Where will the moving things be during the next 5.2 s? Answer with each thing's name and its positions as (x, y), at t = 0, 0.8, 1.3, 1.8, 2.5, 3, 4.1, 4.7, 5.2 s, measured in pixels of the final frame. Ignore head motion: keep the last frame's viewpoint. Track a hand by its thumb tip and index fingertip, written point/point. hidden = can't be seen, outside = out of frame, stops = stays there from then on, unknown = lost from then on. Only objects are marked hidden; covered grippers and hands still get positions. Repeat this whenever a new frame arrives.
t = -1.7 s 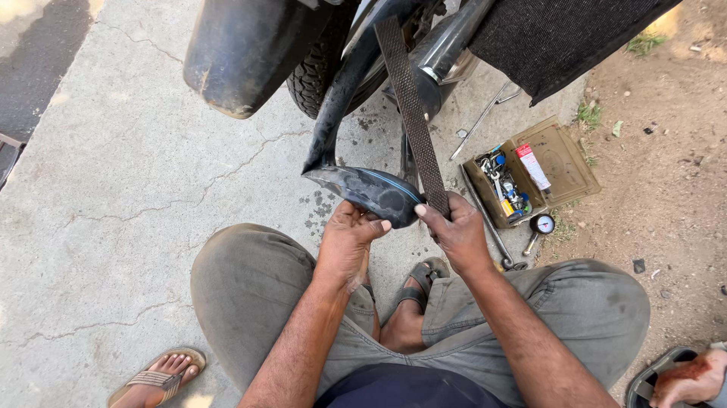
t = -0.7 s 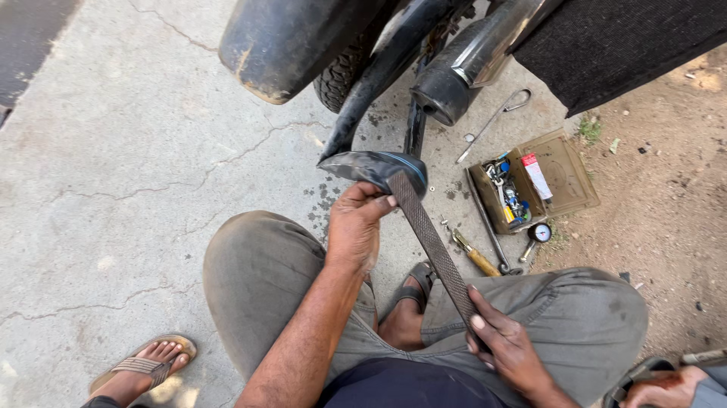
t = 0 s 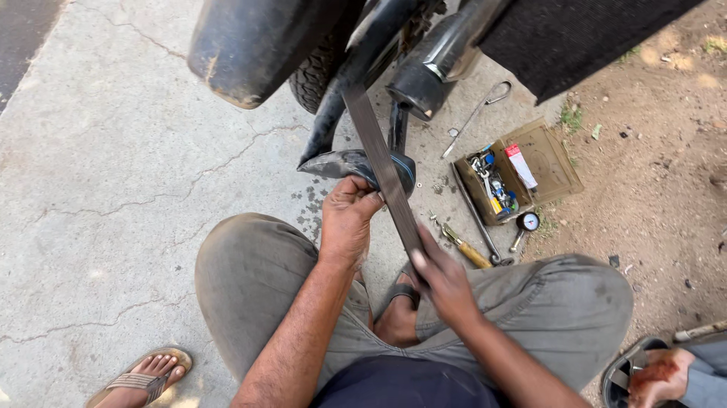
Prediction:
long flat metal file: (386, 181) (408, 166) (394, 132) (383, 110) (416, 212) (412, 185) (418, 157) (417, 191) (412, 133)
left hand: (382, 195)/(379, 187) (381, 195)/(379, 181) (381, 198)/(381, 185) (385, 198)/(385, 189) (383, 197)/(379, 182) (388, 199)/(386, 191) (396, 201)/(395, 191) (384, 196)/(383, 179) (391, 197)/(393, 185)
right hand: (412, 261)/(415, 230) (435, 240)/(435, 211) (417, 231)/(418, 211) (410, 215)/(413, 183) (442, 280)/(445, 243) (431, 267)/(436, 245) (446, 241)/(447, 214) (444, 270)/(446, 249) (442, 222)/(442, 190)

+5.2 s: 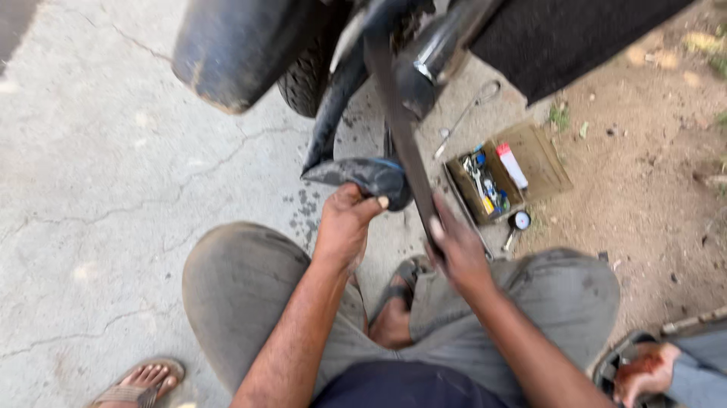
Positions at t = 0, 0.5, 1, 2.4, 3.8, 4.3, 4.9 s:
long flat metal file: (404, 138) (390, 115) (384, 111) (428, 244) (378, 119) (380, 161) (375, 145)
right hand: (435, 225)/(434, 194) (417, 208)/(421, 175) (408, 206)/(410, 178) (460, 305)/(456, 278) (407, 206)/(410, 179) (405, 234)/(403, 208) (400, 222)/(399, 193)

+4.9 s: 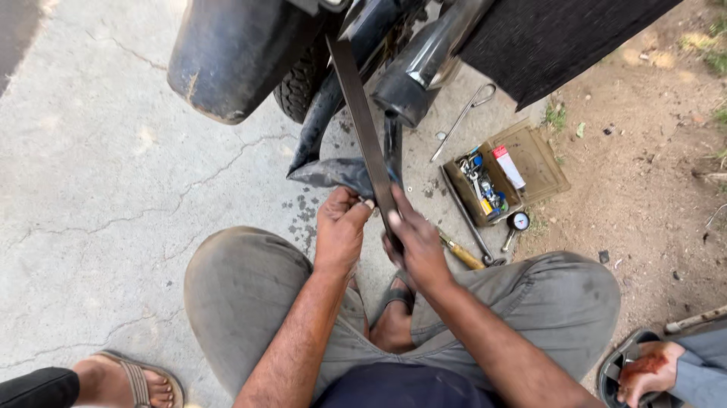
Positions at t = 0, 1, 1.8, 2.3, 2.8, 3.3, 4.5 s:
long flat metal file: (368, 143) (389, 221) (383, 116) (369, 122) (386, 178) (370, 170) (363, 125)
left hand: (368, 203)/(372, 196) (365, 203)/(369, 189) (370, 206)/(373, 188) (367, 206)/(368, 190) (364, 204)/(357, 185) (368, 206)/(369, 193) (362, 206)/(365, 185)
right hand: (395, 219)/(393, 191) (422, 293)/(419, 253) (409, 210)/(411, 182) (399, 207)/(400, 179) (421, 241)/(418, 215) (400, 250)/(399, 220) (395, 210)/(396, 182)

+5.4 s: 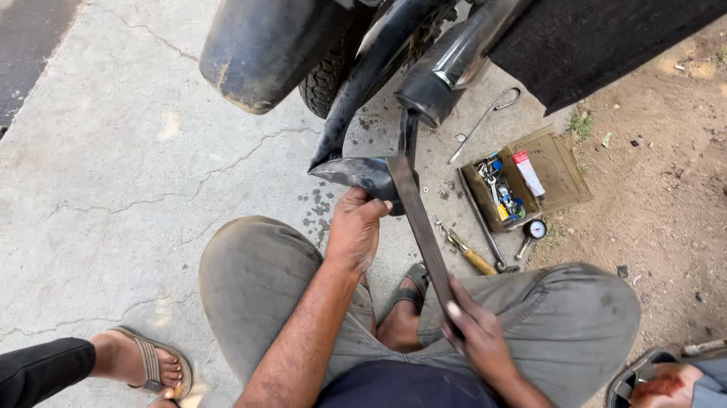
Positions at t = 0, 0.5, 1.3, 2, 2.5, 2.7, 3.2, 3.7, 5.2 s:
long flat metal file: (426, 244) (421, 241) (379, 136) (399, 129) (382, 123) (420, 198) (413, 139) (406, 119) (420, 221)
right hand: (446, 307)/(444, 276) (455, 302)/(451, 273) (409, 214)/(412, 189) (412, 216)/(416, 186) (405, 210)/(409, 180) (452, 263)/(449, 234) (433, 217)/(434, 187) (421, 208)/(424, 177) (446, 279)/(454, 247)

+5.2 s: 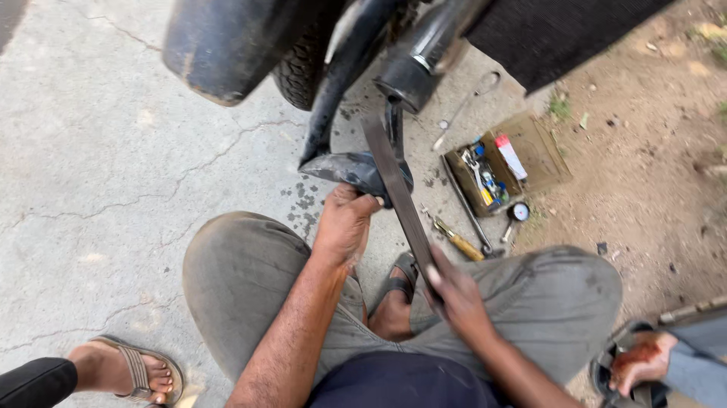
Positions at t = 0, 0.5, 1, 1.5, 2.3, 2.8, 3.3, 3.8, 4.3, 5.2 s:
long flat metal file: (404, 211) (471, 181) (448, 204) (433, 233) (433, 233) (434, 243) (430, 243) (628, 199) (446, 204) (367, 139)
black rubber inner tube: (354, 170) (357, 171) (366, 167) (364, 166) (374, 172) (366, 174) (349, 179) (347, 176) (351, 179) (340, 178)
left hand: (379, 200)/(384, 182) (375, 201)/(375, 181) (360, 173)/(373, 169) (345, 163)/(362, 165) (345, 171)/(376, 175) (345, 182)/(369, 187) (375, 208)/(363, 180) (371, 209)/(358, 173) (369, 210)/(363, 184) (374, 208)/(371, 190)
right hand: (435, 269)/(443, 236) (446, 235)/(452, 229) (439, 221)/(452, 222) (470, 193)/(473, 197) (478, 188)/(488, 189) (415, 242)/(425, 231) (420, 239)/(430, 231) (568, 199)/(566, 189) (445, 256)/(431, 246) (410, 210)/(406, 231)

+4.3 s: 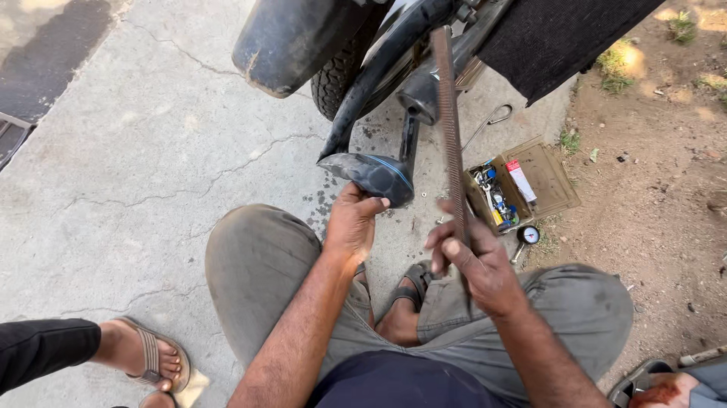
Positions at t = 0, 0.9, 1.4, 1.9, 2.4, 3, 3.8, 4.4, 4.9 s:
long flat metal file: (453, 159) (392, 121) (397, 125) (394, 140) (390, 162) (393, 138) (412, 215) (410, 222) (409, 195)
black rubber inner tube: (369, 173) (359, 172) (363, 173) (363, 168) (360, 166) (360, 169) (356, 170) (358, 167) (359, 163)
left hand: (383, 203)/(379, 179) (387, 201)/(386, 185) (393, 199)/(393, 188) (392, 194)/(394, 182) (384, 195)/(386, 181) (386, 198)/(388, 180) (381, 201)/(382, 179) (380, 199)/(382, 180) (376, 192)/(372, 180)
right hand: (449, 244)/(437, 237) (419, 207)/(414, 226) (420, 206)/(413, 225) (414, 221)/(406, 237) (412, 236)/(407, 251) (411, 213)/(403, 231) (441, 266)/(436, 284) (442, 276)/(435, 295) (440, 252)/(435, 272)

